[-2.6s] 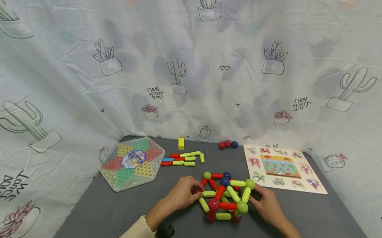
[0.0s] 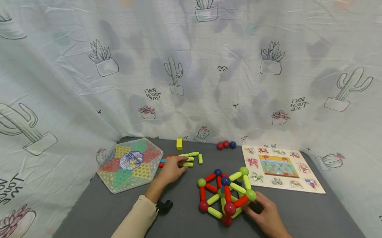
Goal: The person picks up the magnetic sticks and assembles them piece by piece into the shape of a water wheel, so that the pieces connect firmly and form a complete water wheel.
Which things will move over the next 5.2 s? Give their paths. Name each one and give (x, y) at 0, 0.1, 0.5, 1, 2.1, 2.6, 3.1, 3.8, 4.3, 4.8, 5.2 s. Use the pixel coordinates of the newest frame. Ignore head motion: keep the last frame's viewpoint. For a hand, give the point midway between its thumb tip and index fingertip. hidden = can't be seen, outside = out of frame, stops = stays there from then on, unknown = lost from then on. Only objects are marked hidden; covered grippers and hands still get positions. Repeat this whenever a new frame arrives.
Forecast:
magnetic stick-and-ball wheel structure: (227, 196) (227, 196) (223, 200) (224, 200) (227, 211) stops
lime green magnetic stick: (188, 164) (188, 165) (193, 170) (198, 197) (208, 184) (217, 179) stops
dark blue magnetic ball: (233, 145) (233, 145) (233, 145) (233, 145) (233, 145) (233, 145) (233, 145) (233, 148) (220, 170) (218, 173) (218, 173)
left hand: (186, 165) (187, 168) (193, 174) (199, 202) (207, 190) (215, 184) (215, 185) (215, 185) (215, 185) (216, 186) (197, 171)
right hand: (241, 204) (240, 205) (243, 206) (243, 188) (240, 200) (243, 199) (238, 148) (232, 147) (220, 168) (221, 171) (233, 180)

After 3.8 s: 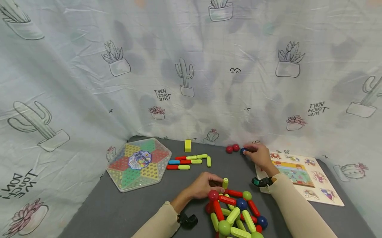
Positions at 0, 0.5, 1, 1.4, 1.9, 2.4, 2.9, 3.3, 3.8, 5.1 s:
magnetic stick-and-ball wheel structure: (236, 217) (236, 218) (236, 219) (236, 218) (236, 217) (236, 217) (236, 217) (236, 217) (236, 216) (233, 205)
lime green magnetic stick: (225, 184) (225, 183) (225, 186) (210, 213) stops
dark blue magnetic ball: (243, 151) (229, 174) (227, 178) (211, 205) stops
lime green magnetic stick: (184, 167) (184, 167) (184, 167) (184, 167) (184, 167) (186, 168) (219, 183) (224, 187) (223, 187) (231, 218)
left hand: (224, 190) (224, 190) (224, 190) (205, 175) (182, 166) (187, 170) (217, 181) (223, 186) (225, 190) (204, 210)
right hand: (242, 150) (230, 173) (231, 176) (242, 185) (243, 187) (243, 188) (243, 188) (243, 189) (244, 189) (252, 197)

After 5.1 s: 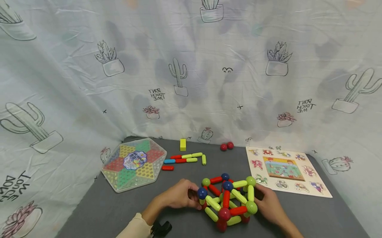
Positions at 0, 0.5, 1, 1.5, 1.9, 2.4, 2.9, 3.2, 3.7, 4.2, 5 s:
magnetic stick-and-ball wheel structure: (227, 201) (227, 199) (227, 199) (227, 199) (227, 199) (227, 199) (227, 199) (227, 201) (223, 196) (225, 190) (226, 184)
red magnetic stick: (168, 168) (168, 168) (168, 168) (170, 167) (192, 174) (216, 187) (221, 187) (221, 191) stops
left hand: (200, 207) (185, 186) (168, 164) (169, 170) (191, 174) (214, 187) (214, 185) (201, 205) (198, 196) (199, 188) (203, 170)
right hand: (246, 192) (238, 186) (238, 186) (238, 186) (238, 185) (237, 186) (237, 186) (237, 187) (235, 190) (238, 181) (241, 176)

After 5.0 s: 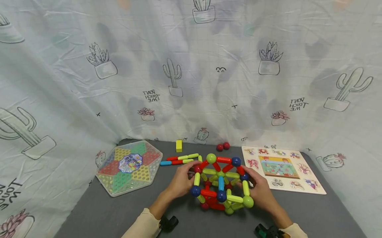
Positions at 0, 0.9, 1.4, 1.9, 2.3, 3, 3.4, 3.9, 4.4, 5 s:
lime green magnetic stick: (188, 161) (188, 161) (188, 161) (188, 167) (187, 157) (237, 198) (237, 200) (230, 204) stops
left hand: (199, 171) (199, 173) (186, 160) (186, 169) (186, 159) (235, 200) (228, 197) (178, 169) (175, 166) (178, 170)
right hand: (237, 177) (233, 182) (233, 184) stops

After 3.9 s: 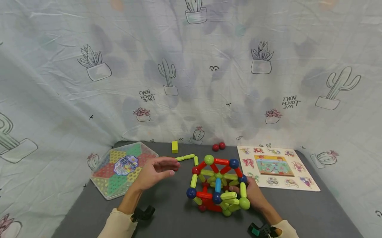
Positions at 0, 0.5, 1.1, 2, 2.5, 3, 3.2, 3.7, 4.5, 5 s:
magnetic stick-and-ball wheel structure: (218, 186) (218, 186) (218, 186) (219, 186) (217, 187) (209, 188) (206, 185) stops
red magnetic stick: (173, 166) (173, 167) (173, 167) (208, 192) (192, 193) stops
red magnetic ball: (222, 145) (222, 145) (222, 145) (222, 145) (222, 145) (222, 145) (222, 145) (222, 146) (230, 145) (216, 160)
left hand: (173, 169) (171, 166) (174, 171) (207, 190) (193, 180) (193, 188) (191, 185) stops
right hand: (228, 185) (229, 185) (229, 185) (229, 185) (226, 186) (224, 177) (226, 157) (223, 143) (230, 145) (217, 159)

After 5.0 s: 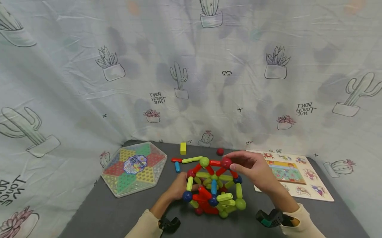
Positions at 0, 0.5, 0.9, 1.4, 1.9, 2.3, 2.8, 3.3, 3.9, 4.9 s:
red magnetic ball: (226, 163) (199, 180) (196, 186) stops
red magnetic ball: (220, 151) (220, 151) (220, 151) (220, 151) (220, 151) (220, 151) (220, 151) (220, 153) (242, 164) (239, 193)
right hand: (228, 162) (199, 180) (194, 186) (235, 177) (260, 166) (243, 158) (226, 151) (221, 154) (243, 164) (247, 184)

